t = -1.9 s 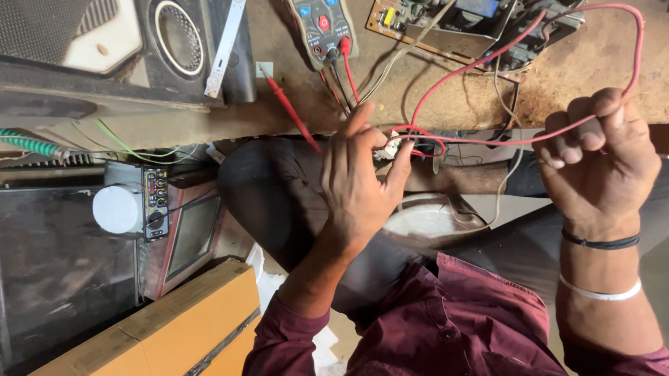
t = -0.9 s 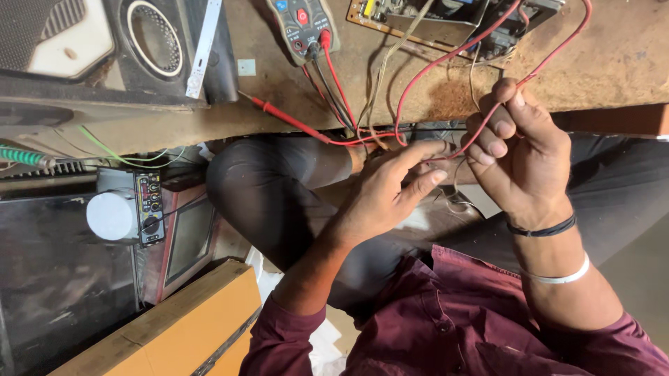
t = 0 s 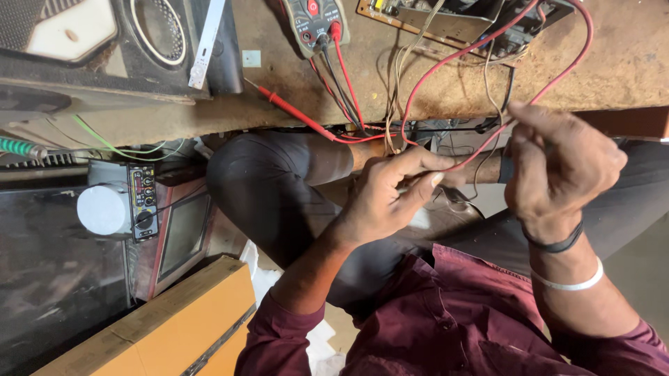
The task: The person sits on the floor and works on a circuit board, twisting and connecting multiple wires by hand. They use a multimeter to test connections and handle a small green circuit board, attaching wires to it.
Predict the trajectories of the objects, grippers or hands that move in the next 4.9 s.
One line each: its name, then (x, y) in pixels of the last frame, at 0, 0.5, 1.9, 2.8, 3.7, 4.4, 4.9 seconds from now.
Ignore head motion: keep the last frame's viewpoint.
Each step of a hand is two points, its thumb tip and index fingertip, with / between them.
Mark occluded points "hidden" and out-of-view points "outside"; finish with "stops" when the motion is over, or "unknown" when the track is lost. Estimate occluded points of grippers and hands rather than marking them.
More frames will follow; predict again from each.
thick red wire: (544, 92) (534, 83) (467, 126) (411, 117) (446, 113) (401, 64) (437, 142)
left hand: (439, 177)/(449, 165) (409, 149)/(421, 131) (419, 174)/(410, 144) (373, 143)/(390, 136) (378, 140)/(391, 139) (366, 139)/(374, 141) (409, 189)/(392, 196)
right hand: (532, 130)/(518, 111) (508, 139)/(492, 112) (517, 124)/(509, 126) outside outside (441, 89)/(443, 58) (507, 3)/outside

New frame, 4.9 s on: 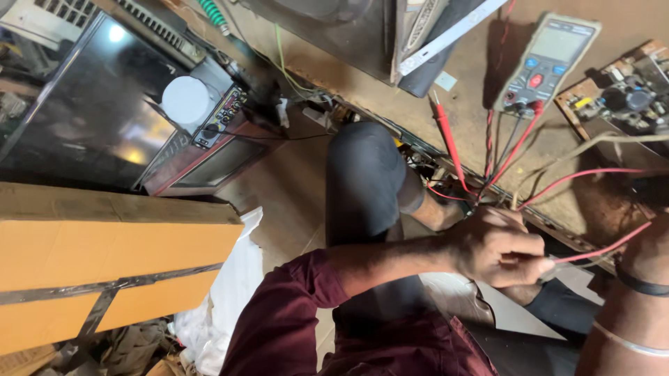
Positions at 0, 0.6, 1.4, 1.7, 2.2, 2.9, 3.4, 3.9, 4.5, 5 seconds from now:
thick red wire: (606, 249) (608, 247) (608, 176) (637, 225) (616, 179) (633, 185) (647, 231) (543, 157) (575, 169) (622, 248)
left hand: (547, 267)/(519, 261) (546, 246)/(519, 239) (542, 239)/(528, 225) (544, 219)/(518, 217) (526, 208)/(507, 208) (555, 207)/(552, 199) (559, 218)/(565, 215) (537, 233)/(535, 229) (541, 232)/(535, 231) (539, 235)/(508, 232)
right hand: (667, 187)/(661, 176) (658, 193)/(658, 189) (575, 216)/(585, 223) (588, 230)/(602, 244) (571, 188)/(582, 210) (594, 206)/(599, 226) (629, 246)/(646, 240) (505, 231)/(515, 218) (534, 238)/(553, 226) (638, 259)/(631, 250)

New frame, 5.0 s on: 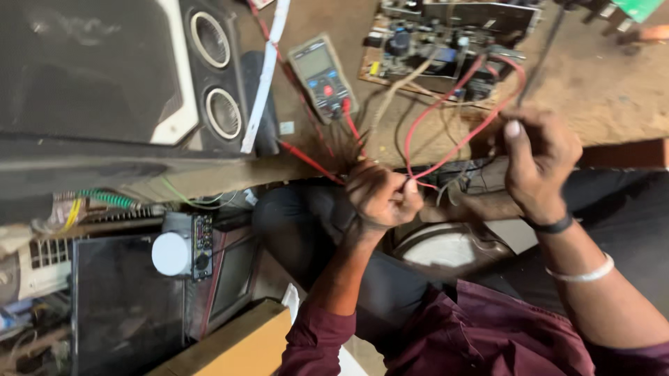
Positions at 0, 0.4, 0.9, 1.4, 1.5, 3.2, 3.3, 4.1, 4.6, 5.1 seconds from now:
thick red wire: (476, 132) (484, 124) (496, 129) (500, 55) hidden (441, 88) (435, 95) (454, 92) (447, 95) (400, 133)
left hand: (413, 174)/(400, 186) (420, 176)/(402, 187) (442, 182)/(411, 189) (473, 122)/(489, 79) (498, 87)/(527, 41) outside outside outside/(490, 14) outside outside/(502, 9)
right hand: (517, 115)/(509, 111) (521, 117)/(515, 115) (525, 126)/(518, 121) (510, 124)/(504, 117) (509, 126)/(504, 119) (534, 10)/(532, 17) (542, 6)/(538, 14) (516, 37)/(522, 52) (508, 38)/(507, 53) (511, 42)/(498, 54)

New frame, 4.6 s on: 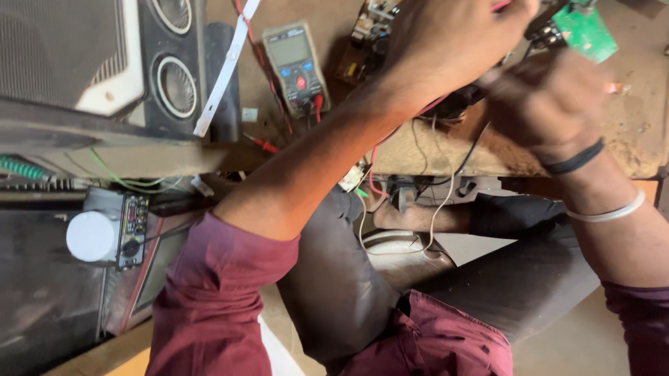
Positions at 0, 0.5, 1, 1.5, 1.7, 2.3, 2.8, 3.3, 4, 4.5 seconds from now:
thick red wire: (431, 107) (382, 138) (520, 24) (505, 21) (501, 24) (512, 24) (514, 33) (513, 41) (512, 29) (499, 40)
left hand: (529, 0)/(498, 24) (525, 5)/(490, 33) (555, 22)/(509, 28) (537, 15)/(500, 33) (539, 21)/(498, 33) (548, 31)/(503, 44) (555, 34)/(518, 36) (558, 35)/(517, 39) (553, 35)/(515, 36) (548, 44)/(515, 57)
right hand: (496, 61)/(494, 74) (496, 65)/(486, 74) (506, 86)/(510, 91) (528, 61)/(527, 71) (547, 60)/(530, 57) (529, 76)/(531, 80) (533, 81)/(529, 88) (532, 79)/(525, 89) (513, 80)/(514, 87) (526, 76)/(526, 81)

